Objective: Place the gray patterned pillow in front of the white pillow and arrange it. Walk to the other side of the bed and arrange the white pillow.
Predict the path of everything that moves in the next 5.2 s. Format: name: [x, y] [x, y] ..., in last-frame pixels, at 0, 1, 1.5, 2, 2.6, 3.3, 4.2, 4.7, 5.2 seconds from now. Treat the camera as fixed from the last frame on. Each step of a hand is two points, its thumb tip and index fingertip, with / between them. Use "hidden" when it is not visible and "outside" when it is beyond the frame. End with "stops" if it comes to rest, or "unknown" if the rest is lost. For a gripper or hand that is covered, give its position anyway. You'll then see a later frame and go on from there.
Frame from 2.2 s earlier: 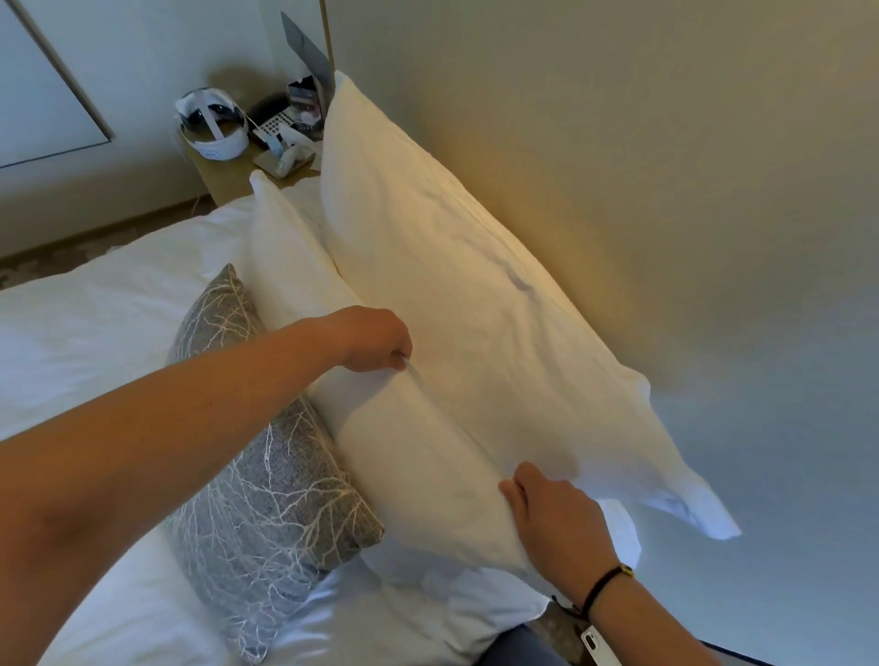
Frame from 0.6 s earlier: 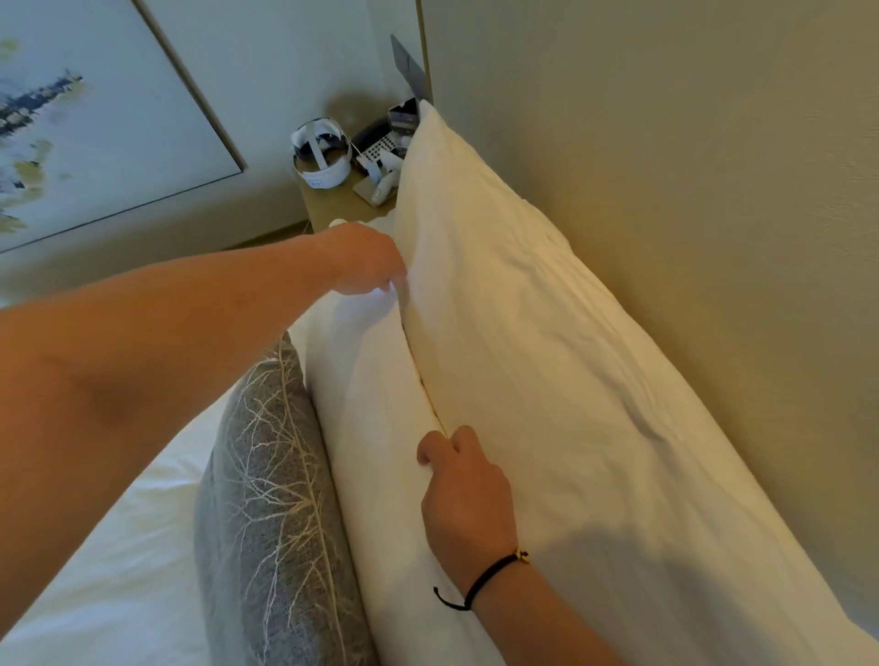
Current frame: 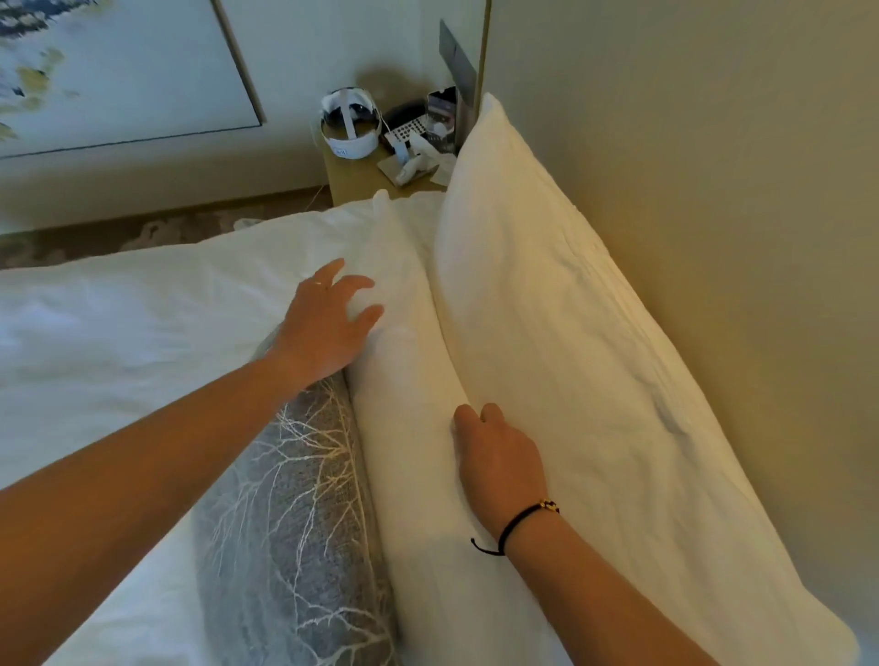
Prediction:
gray patterned pillow: [291, 522] [318, 497] [363, 467] [321, 481] [317, 487] [345, 516] [345, 516] hidden hidden
small white pillow: [409, 439] [463, 403] [463, 403] [463, 403] [477, 503] [515, 548] [515, 548] hidden hidden
large white pillow: [597, 398] [597, 398] [597, 398] [597, 398] [597, 398] [637, 431] [794, 561] hidden hidden
left hand: [380, 307]/[372, 282] [277, 485]/[253, 460] [325, 454]/[324, 432] [409, 524]/[328, 461] [466, 620]/[368, 510] outside/[459, 577] outside outside unknown
right hand: [476, 437]/[469, 433] [323, 529]/[321, 473] [369, 488]/[370, 436] [420, 589]/[432, 519] outside outside outside unknown

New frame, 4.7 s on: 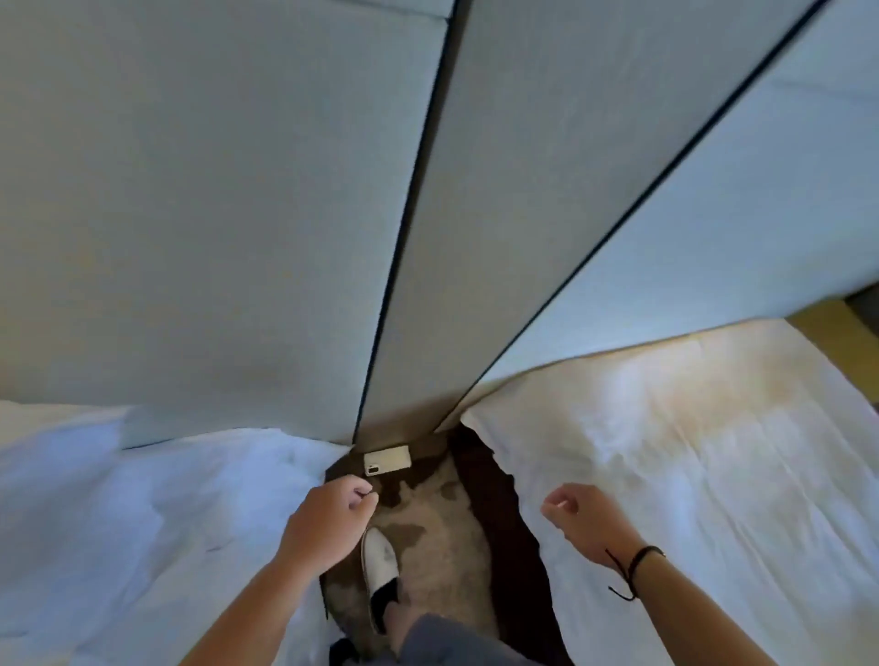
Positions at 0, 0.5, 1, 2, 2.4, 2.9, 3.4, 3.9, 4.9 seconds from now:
left hand: [377, 492]/[376, 495] [627, 582]/[612, 601] outside outside outside outside outside outside outside
right hand: [542, 510]/[545, 519] outside outside outside outside outside outside outside outside

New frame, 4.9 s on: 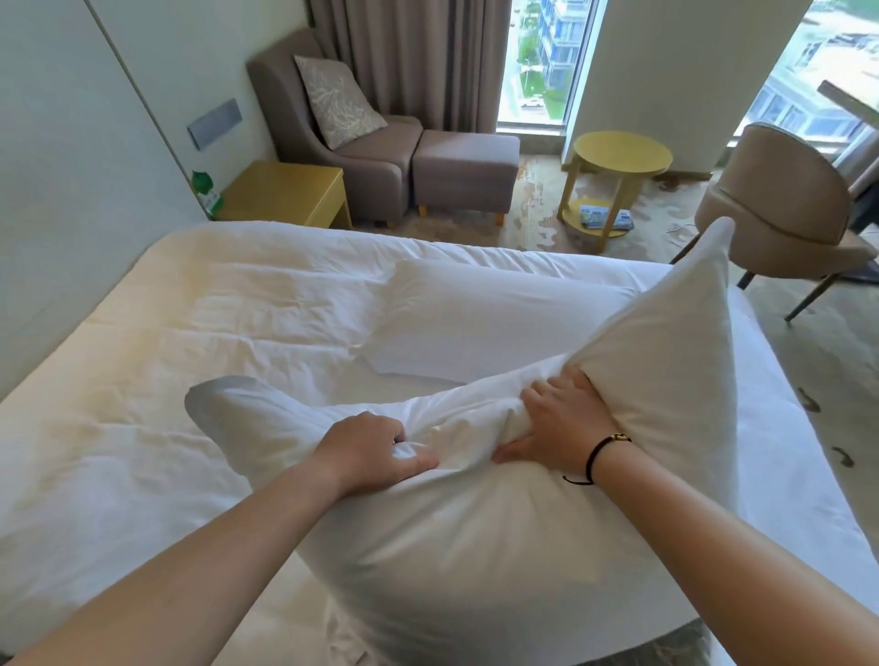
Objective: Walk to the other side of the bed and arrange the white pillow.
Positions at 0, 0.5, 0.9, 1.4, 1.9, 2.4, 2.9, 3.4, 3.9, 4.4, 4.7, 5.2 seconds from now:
large white pillow: [508, 508] [496, 507] [348, 454] [76, 430] [71, 479] [92, 467] [47, 380] [113, 305] [94, 322] [99, 316] [84, 321] [84, 321]
left hand: [434, 459]/[390, 459] [342, 456]/[319, 462] [71, 404]/[56, 442] outside outside outside outside outside outside outside outside [127, 418]/[126, 419]
right hand: [491, 453]/[530, 414] [469, 421]/[487, 426] [250, 330]/[245, 333] outside outside outside outside outside outside outside outside [238, 415]/[234, 415]

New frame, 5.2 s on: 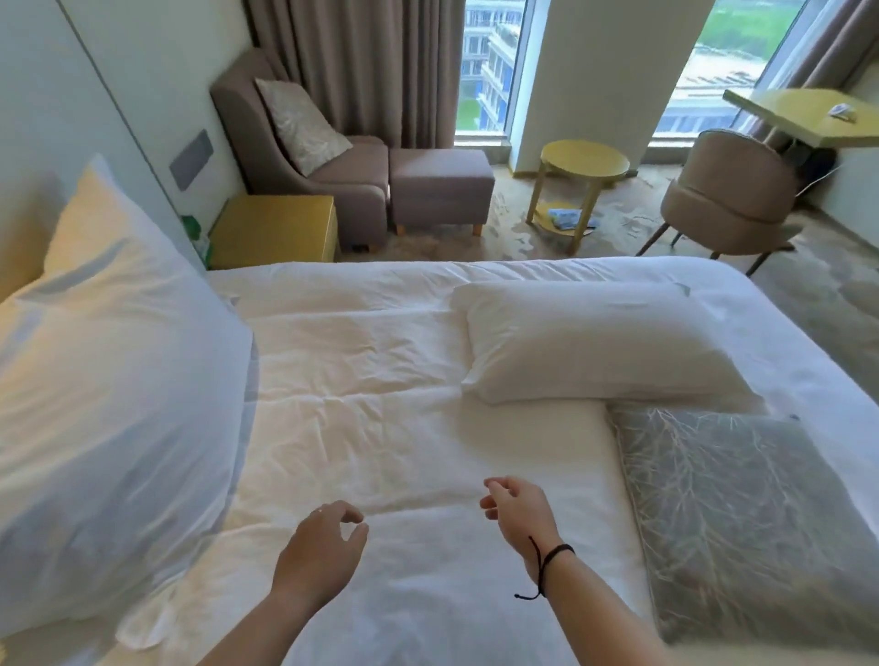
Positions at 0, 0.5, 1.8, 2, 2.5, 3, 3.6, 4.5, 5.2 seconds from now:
small white pillow: [597, 343] [597, 343] [602, 339] [601, 339] [623, 371] [567, 395] [562, 412] [454, 426] [260, 539]
left hand: [366, 522]/[365, 523] [492, 497]/[490, 498] [507, 380]/[502, 385] [527, 392]/[520, 392] [542, 417]/[526, 444] [491, 497]/[464, 428] [445, 481]/[447, 468] [303, 355]/[315, 353] [263, 588]/[242, 566]
right hand: [494, 486]/[484, 487] [566, 500]/[560, 501] [588, 421]/[601, 389] [587, 422]/[599, 384] [576, 436]/[577, 386] [498, 467]/[488, 418] [581, 421]/[567, 399] [503, 403]/[517, 399] [301, 510]/[312, 508]

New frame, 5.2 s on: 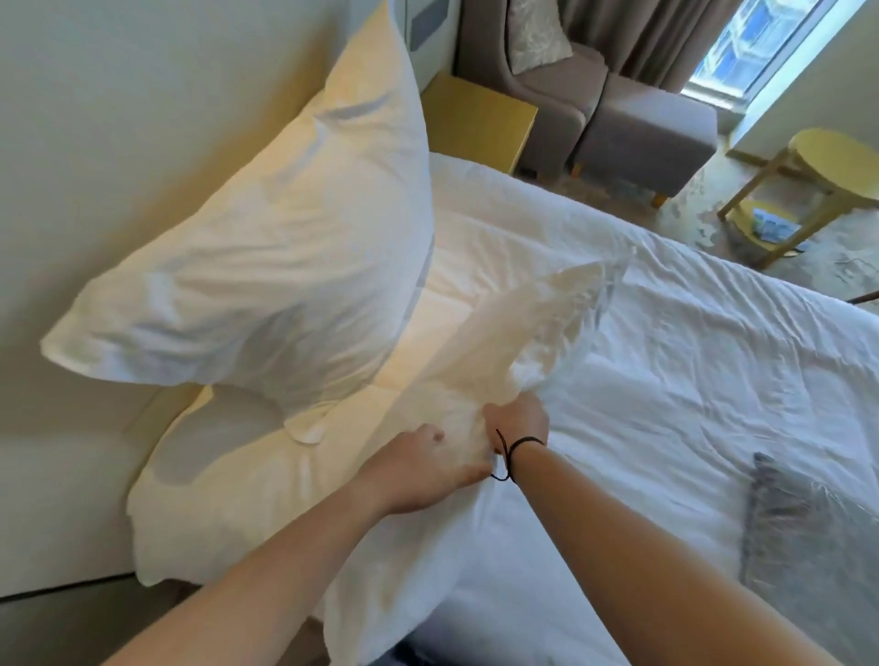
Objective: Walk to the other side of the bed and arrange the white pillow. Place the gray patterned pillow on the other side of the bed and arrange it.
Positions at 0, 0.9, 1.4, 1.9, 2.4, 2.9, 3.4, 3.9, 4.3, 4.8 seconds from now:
small white pillow: [460, 419] [444, 381] [451, 388] [471, 324] [471, 276] [463, 271] [433, 289] [429, 278] stops
gray patterned pillow: [817, 563] [817, 563] [817, 563] [817, 563] [817, 563] [817, 563] [817, 563] [817, 563] [817, 563] outside
left hand: [493, 469]/[440, 433] [403, 532]/[344, 467] [366, 476]/[338, 495] [378, 284]/[355, 309] [400, 335]/[386, 340] [359, 339]/[345, 340] [436, 389]/[438, 366] [686, 550]/[685, 545] [671, 560]/[672, 554] [678, 548]/[675, 547]
right hand: [492, 412]/[497, 414] [434, 449]/[422, 376] [471, 370]/[471, 381] [483, 190]/[488, 184] [413, 308]/[433, 280] [357, 339]/[388, 301] [494, 415]/[516, 382] [776, 628]/[808, 620] [731, 645]/[800, 635] [825, 664]/[812, 657]

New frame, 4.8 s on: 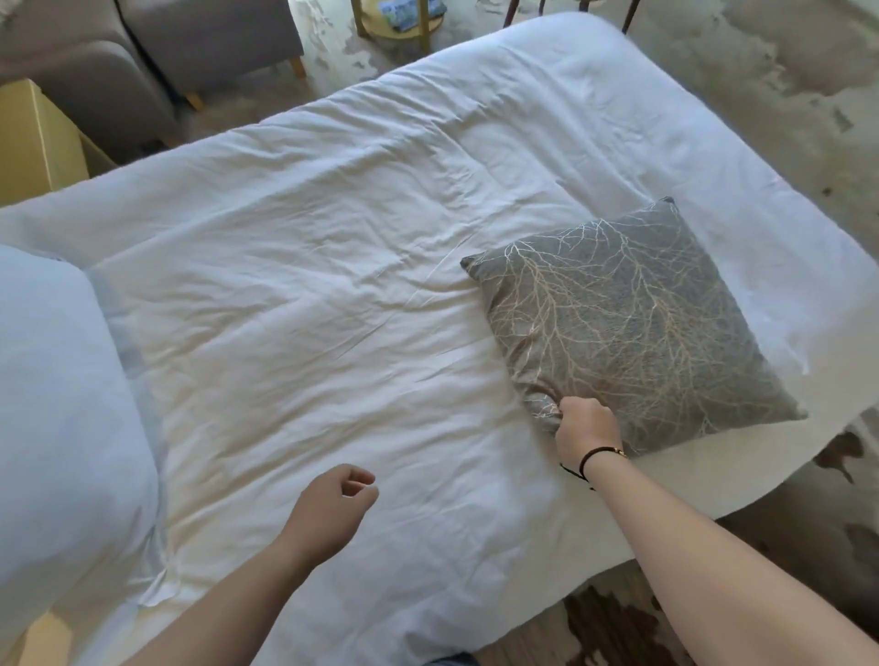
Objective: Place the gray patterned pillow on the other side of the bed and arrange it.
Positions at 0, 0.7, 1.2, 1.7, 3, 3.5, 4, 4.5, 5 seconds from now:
gray patterned pillow: [618, 330] [193, 485] [250, 535] outside outside stops
left hand: [373, 487]/[375, 484] [4, 531]/outside [51, 655]/[9, 659] outside outside outside outside outside outside
right hand: [575, 422]/[568, 423] outside [202, 461]/[161, 429] outside outside outside outside outside outside

